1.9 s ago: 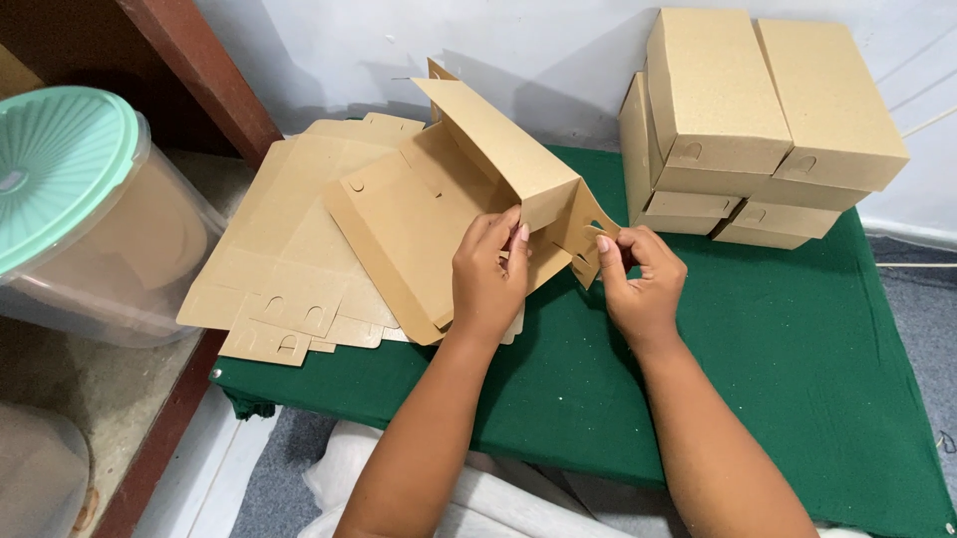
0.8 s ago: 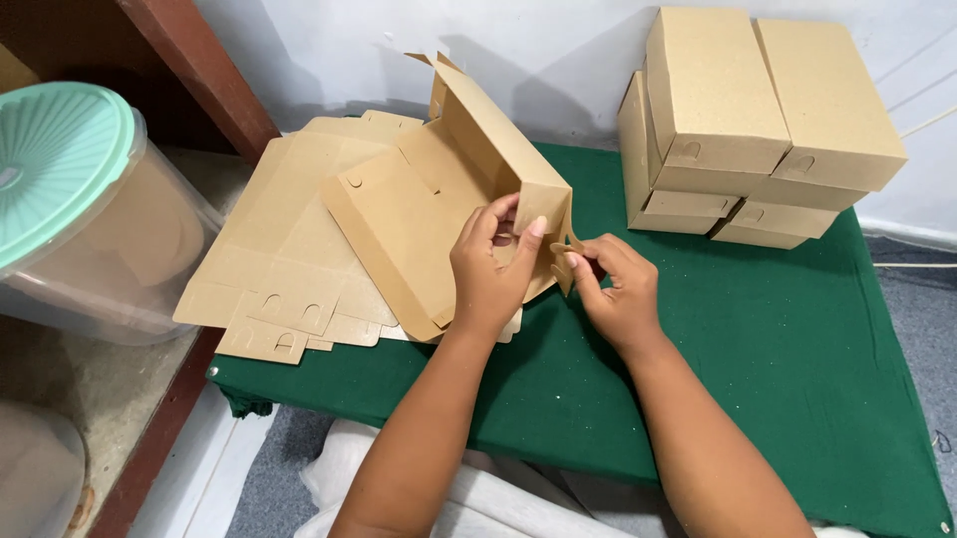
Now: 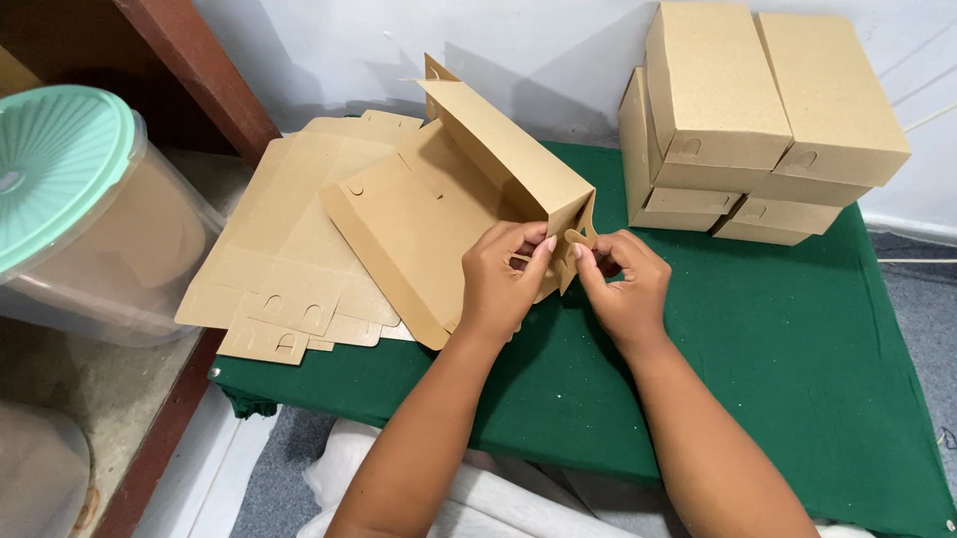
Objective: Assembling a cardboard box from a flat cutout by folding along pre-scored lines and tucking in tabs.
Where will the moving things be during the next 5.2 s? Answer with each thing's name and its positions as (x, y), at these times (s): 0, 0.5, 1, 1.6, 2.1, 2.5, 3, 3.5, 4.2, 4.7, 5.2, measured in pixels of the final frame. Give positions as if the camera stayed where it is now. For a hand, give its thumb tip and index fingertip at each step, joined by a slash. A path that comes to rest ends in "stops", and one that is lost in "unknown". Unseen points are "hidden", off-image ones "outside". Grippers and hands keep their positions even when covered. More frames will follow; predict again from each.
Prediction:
left hand: (551, 242)/(549, 227) (571, 297)/(546, 211) (524, 253)/(522, 235) (519, 220)/(513, 184) (538, 238)/(541, 220) (548, 242)/(543, 225) (543, 244)/(545, 234) (547, 243)/(546, 227) (552, 248)/(553, 219) (562, 252)/(565, 225) (565, 255)/(567, 228)
right hand: (577, 244)/(586, 262) (636, 220)/(630, 243) (587, 248)/(585, 255) (562, 251)/(564, 264) (571, 247)/(579, 264) (570, 251)/(570, 260) (569, 253)/(563, 260) (578, 249)/(571, 260) (581, 249)/(578, 267) (585, 245)/(586, 262) (588, 243)/(593, 265)

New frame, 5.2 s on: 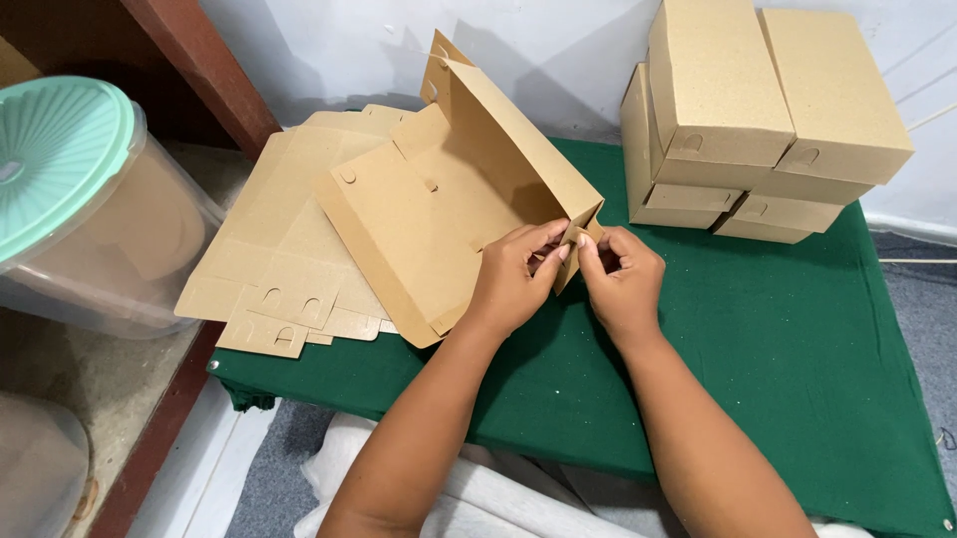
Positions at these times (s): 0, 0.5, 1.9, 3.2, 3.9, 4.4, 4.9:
partly folded brown cardboard box: (465, 185) (463, 187) (462, 189) (467, 186) (480, 179) (482, 178) (507, 160)
left hand: (564, 250)/(567, 223) (555, 242)/(560, 218) (555, 236)/(564, 216) (528, 263)/(533, 253) (517, 306)/(513, 274) (516, 259)/(519, 255) (547, 223)/(548, 241)
right hand: (587, 239)/(592, 260) (582, 237)/(583, 243) (579, 236)/(572, 234) (593, 235)/(592, 250) (606, 226)/(604, 240) (581, 235)/(588, 243) (591, 228)/(593, 237)

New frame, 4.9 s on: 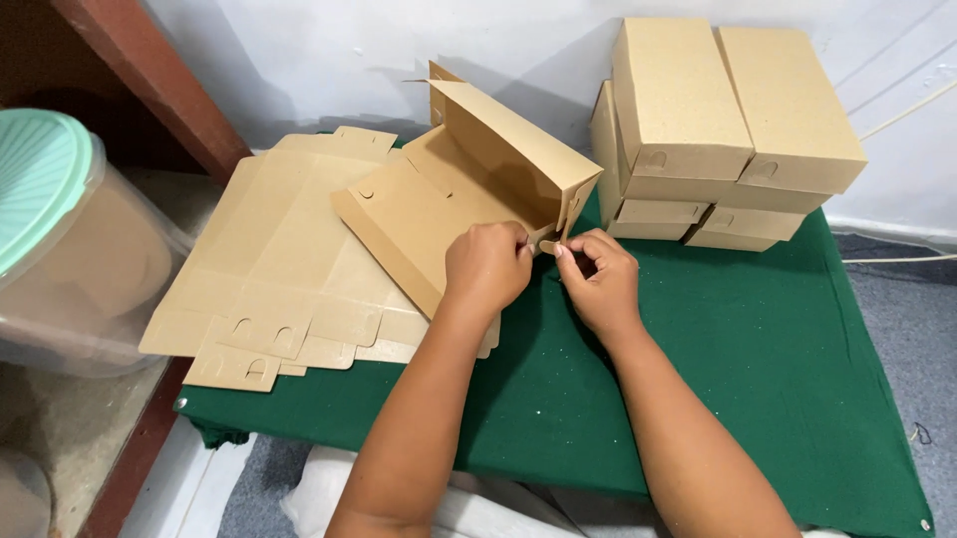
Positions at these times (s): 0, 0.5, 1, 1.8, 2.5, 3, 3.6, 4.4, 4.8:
partly folded brown cardboard box: (476, 182) (479, 187) (476, 185) (480, 186) (477, 185) (451, 188) (420, 152) (428, 167) (429, 166)
left hand: (518, 244)/(520, 261) (525, 253)/(524, 249) (521, 252)/(521, 251) (545, 258)/(535, 245) (539, 245)/(528, 259) (510, 208)/(499, 195) (391, 228)/(407, 215) (419, 208)/(429, 216) (506, 223)/(485, 225)
right hand: (561, 247)/(564, 255) (555, 255)/(559, 257) (540, 263)/(543, 260) (551, 254)/(549, 250) (575, 242)/(584, 213) (534, 274)/(531, 243) (552, 263)/(551, 228) (557, 259)/(552, 242) (559, 255)/(553, 241)

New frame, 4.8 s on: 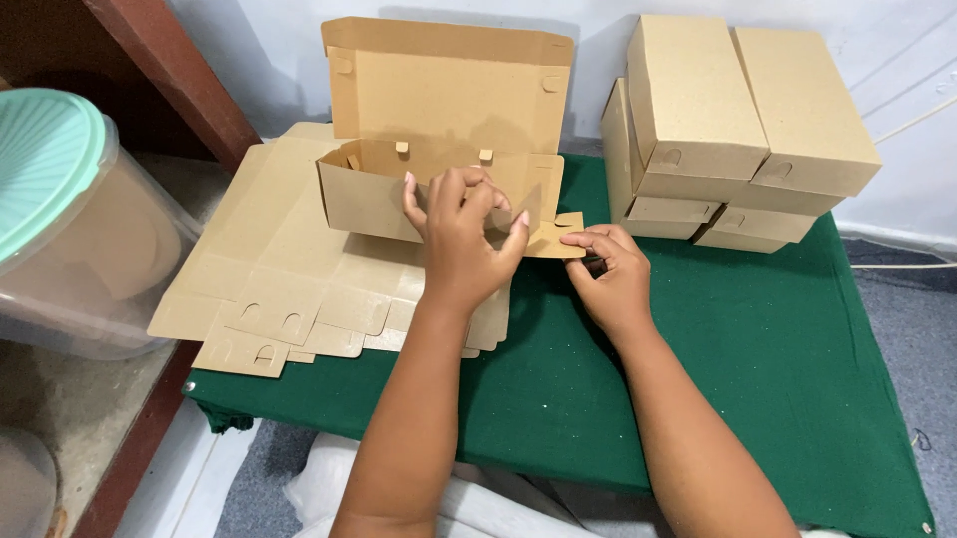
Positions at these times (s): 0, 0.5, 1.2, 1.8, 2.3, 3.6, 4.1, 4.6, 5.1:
partly folded brown cardboard box: (446, 158) (452, 167) (481, 183) (492, 189) (485, 185) (477, 173) (473, 176) (439, 160) (459, 157)
left hand: (522, 218)/(501, 218) (484, 208)/(465, 218) (457, 208)/(439, 227) (533, 245)/(526, 241) (525, 235)/(520, 233) (521, 214)/(526, 198) (531, 229)/(533, 217) (494, 201)/(505, 186) (523, 212)/(522, 193)
right hand: (571, 251)/(566, 238) (563, 266)/(561, 250) (550, 266)/(541, 257) (550, 261)/(550, 236) (543, 263)/(535, 241) (558, 254)/(540, 233) (555, 259)/(539, 231) (576, 246)/(573, 248) (564, 258)/(561, 269)

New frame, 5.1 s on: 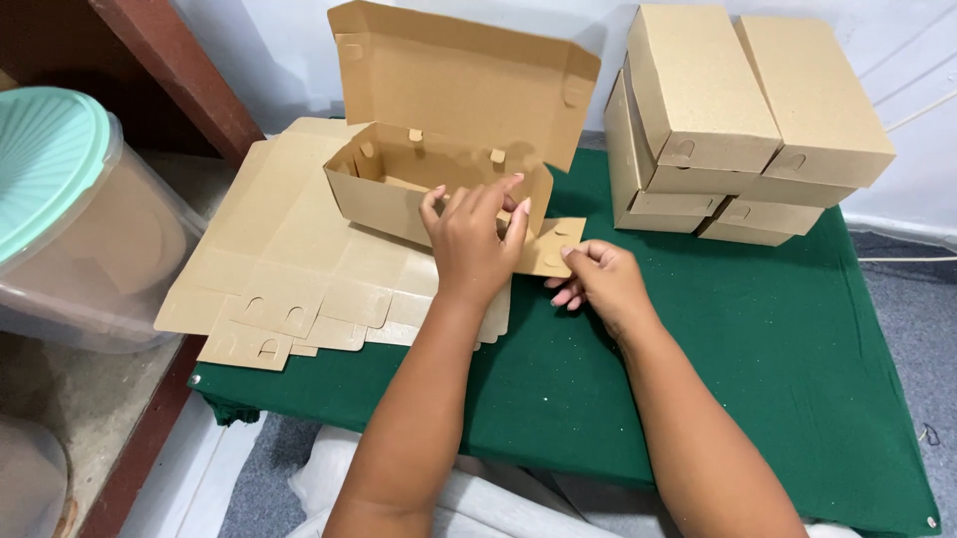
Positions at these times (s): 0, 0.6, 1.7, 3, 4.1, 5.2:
partly folded brown cardboard box: (456, 152) (453, 155) (461, 154) (469, 161) (473, 158) (508, 187)
left hand: (521, 207)/(519, 187) (512, 206)/(508, 205) (530, 232)/(528, 230) (540, 246)/(539, 222) (530, 246)/(534, 221) (438, 209)/(404, 153)
right hand: (563, 252)/(560, 263) (578, 241)/(573, 248) (580, 235)/(577, 228) (584, 261)/(573, 202) (569, 243)/(569, 227) (586, 244)/(583, 230)

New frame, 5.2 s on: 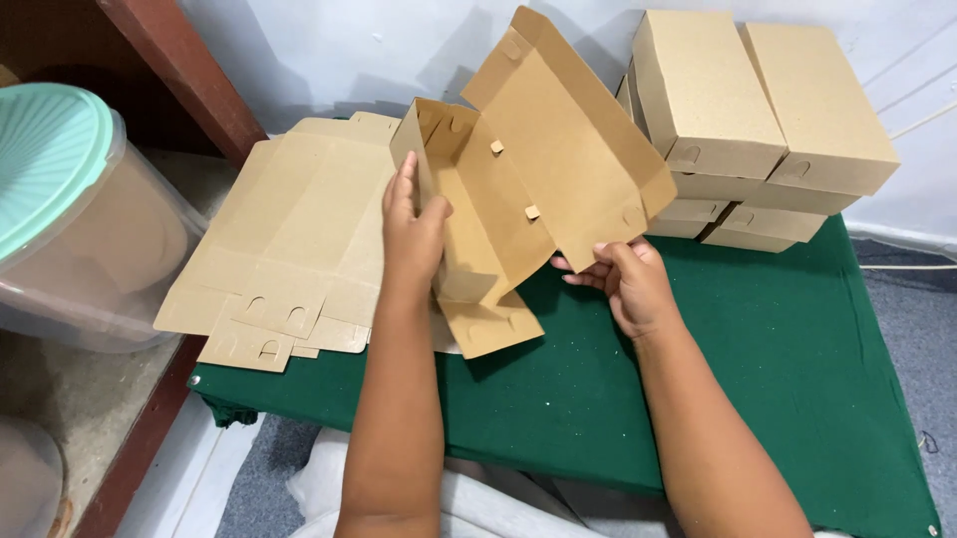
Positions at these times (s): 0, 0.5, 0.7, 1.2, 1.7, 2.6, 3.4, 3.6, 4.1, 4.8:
partly folded brown cardboard box: (516, 187) (528, 202) (537, 211) (516, 213) (487, 193) (465, 192) (478, 161) (496, 172) stops
left hand: (445, 208)/(411, 151) (446, 228)/(442, 150) (470, 228)/(462, 153) (465, 203)/(436, 140) (447, 190)/(393, 150) (528, 229)/(520, 236) (536, 209)/(529, 193) (550, 241)/(538, 214) (534, 233)/(527, 233) (555, 248)/(553, 244)
right hand: (593, 246)/(590, 231) (706, 217)/(633, 192) (654, 235)/(622, 216) (561, 250)/(568, 227) (581, 244)/(565, 240) (550, 269)/(553, 218) (573, 263)/(574, 268) (596, 243)/(592, 253) (579, 249)/(577, 256) (577, 245)/(573, 243)

